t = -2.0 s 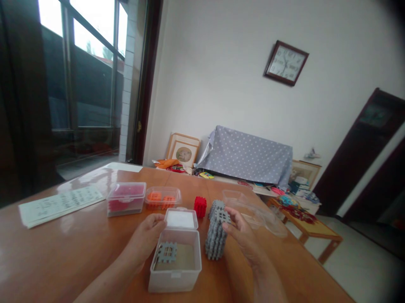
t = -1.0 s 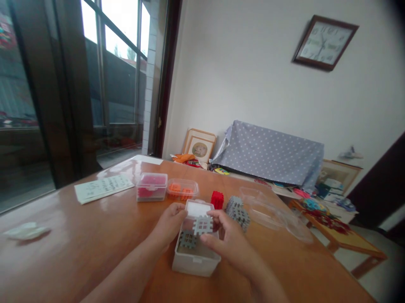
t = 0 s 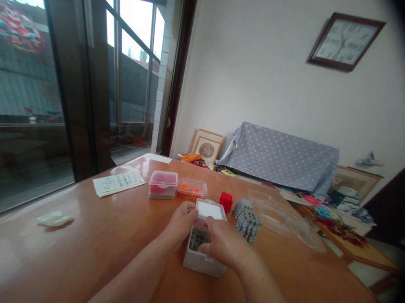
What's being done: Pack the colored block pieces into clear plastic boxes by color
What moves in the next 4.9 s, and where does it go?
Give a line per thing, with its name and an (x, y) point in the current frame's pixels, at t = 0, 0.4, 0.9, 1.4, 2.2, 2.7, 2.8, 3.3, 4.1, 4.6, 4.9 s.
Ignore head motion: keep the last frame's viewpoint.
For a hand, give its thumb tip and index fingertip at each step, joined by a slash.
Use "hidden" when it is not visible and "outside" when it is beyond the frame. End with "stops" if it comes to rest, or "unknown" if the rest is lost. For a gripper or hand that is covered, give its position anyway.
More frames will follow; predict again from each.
right hand: (201, 252)/(201, 232) (203, 251)/(198, 234) (204, 246)/(198, 235) (228, 221)/(229, 229) (259, 224)/(256, 209) (282, 216)/(275, 217) (286, 219)/(278, 219) (283, 222)/(272, 223) (275, 221)/(264, 223) stops

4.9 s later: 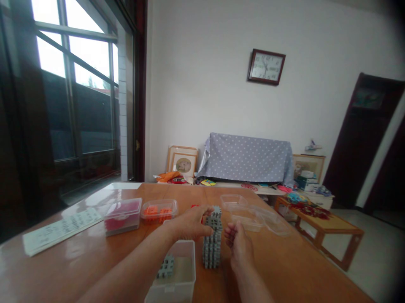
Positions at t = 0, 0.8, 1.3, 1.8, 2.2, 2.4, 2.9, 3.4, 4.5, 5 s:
gray waffle block piece: (213, 222) (199, 219) (180, 253) (181, 264) (183, 267) stops
left hand: (211, 233)/(216, 214) (196, 232)/(200, 214) (171, 269)/(182, 251) (173, 277)/(180, 262) (175, 284)/(179, 264) (175, 282)/(179, 266) (175, 264)/(180, 270) (176, 266)/(177, 273) (181, 245)/(173, 263) (175, 241)/(175, 253)
right hand: (237, 222)/(229, 226) (238, 222)/(230, 226) (238, 224)/(231, 226) (236, 223)/(232, 227) (235, 223)/(231, 227) (234, 223)/(231, 227) (234, 223)/(231, 227) (241, 223)/(235, 224) (221, 225)/(223, 217) (216, 230)/(217, 217)

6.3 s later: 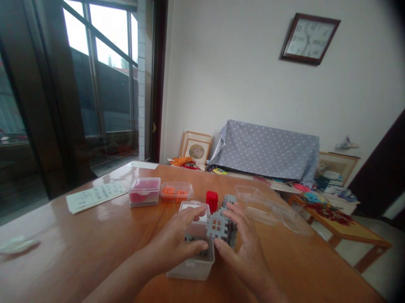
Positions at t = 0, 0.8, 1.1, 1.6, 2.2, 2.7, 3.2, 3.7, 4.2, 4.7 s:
gray waffle block piece: (218, 226) (194, 235) (198, 241) (199, 244) (199, 244) (199, 244) (199, 244) (199, 244) hidden hidden
gray waffle block piece: hidden (226, 215) (226, 215) (226, 215) (226, 215) (225, 216) (226, 216) (215, 221) (205, 229) (196, 237)
left hand: (204, 246)/(205, 211) (189, 247)/(193, 231) (194, 252)/(196, 236) (193, 250)/(197, 235) (188, 240)/(191, 250) (191, 224)/(192, 231) (191, 219)/(189, 227) (200, 238)/(207, 211) (195, 239)/(202, 225) (190, 246)/(193, 234)
right hand: (219, 239)/(224, 215) (244, 226)/(241, 210) (248, 225)/(243, 212) (248, 225)/(242, 213) (246, 223)/(240, 214) (224, 223)/(235, 209) (225, 223)/(232, 212) (218, 232)/(223, 215) (211, 239)/(214, 218) (238, 224)/(240, 208)

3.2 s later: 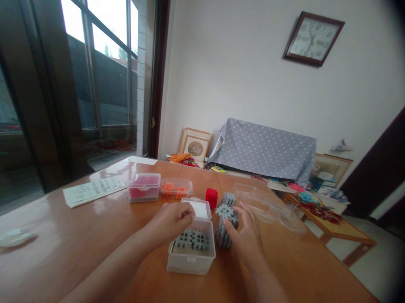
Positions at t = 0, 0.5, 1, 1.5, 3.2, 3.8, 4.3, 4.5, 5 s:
gray waffle block piece: (227, 213) (217, 218) (207, 225) (197, 233) (200, 239) stops
gray waffle block piece: hidden hidden hidden (230, 214) (230, 214) (230, 214) (231, 213) (233, 212) (195, 227)
left hand: (192, 216)/(190, 223) (202, 234)/(209, 208) (198, 235)/(204, 221) (191, 242)/(194, 231) (195, 234)/(198, 242) (194, 225)/(195, 231) (193, 223)/(193, 229) (194, 220)/(193, 225) (182, 210)/(181, 215)
right hand: (226, 220)/(233, 209) (219, 228)/(224, 212) (212, 236)/(216, 215) (240, 221)/(242, 205) (250, 215)/(247, 209) (235, 217)/(237, 204) (234, 218)/(236, 207) (235, 220)/(237, 205) (197, 239)/(198, 218)

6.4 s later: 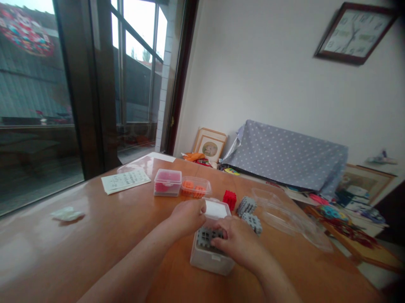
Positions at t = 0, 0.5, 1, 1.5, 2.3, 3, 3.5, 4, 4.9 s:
gray waffle block piece: (251, 221) (251, 221) (251, 221) (251, 221) (253, 219) (239, 225) (223, 228) (221, 236) (228, 234)
left hand: (200, 216)/(203, 215) (201, 218)/(204, 215) (200, 217)/(203, 215) (200, 214)/(203, 214) (200, 213)/(202, 213) (203, 214)/(205, 212) (216, 223)/(220, 221) (221, 226)/(224, 230) (225, 241)/(228, 253)
right hand: (215, 243)/(214, 233) (208, 244)/(208, 232) (230, 216)/(229, 217) (261, 222)/(264, 207) (250, 223)/(254, 207) (238, 235)/(239, 211) (224, 239)/(227, 212) (243, 220)/(246, 204) (255, 217)/(253, 207)

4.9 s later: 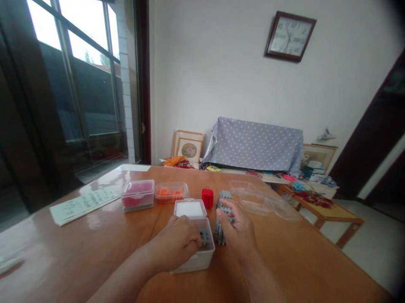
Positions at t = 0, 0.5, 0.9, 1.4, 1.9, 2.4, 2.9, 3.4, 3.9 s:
gray waffle block piece: (224, 215) (224, 215) (224, 215) (225, 215) (227, 214) (211, 217) (189, 232) (182, 238) (177, 243)
left hand: (196, 243)/(200, 254) (199, 241)/(197, 254) (185, 208)/(182, 218) (181, 206)/(175, 215) (182, 207)/(177, 216) (187, 211)/(185, 216) (180, 220)/(181, 221) (176, 219)/(176, 223) (175, 217)/(176, 221)
right hand: (221, 212)/(220, 202) (222, 212)/(220, 202) (234, 206)/(233, 200) (224, 221)/(228, 206) (224, 218)/(228, 204) (206, 225)/(213, 205) (185, 237)/(191, 226) (178, 245)/(184, 234) (185, 237)/(180, 237)

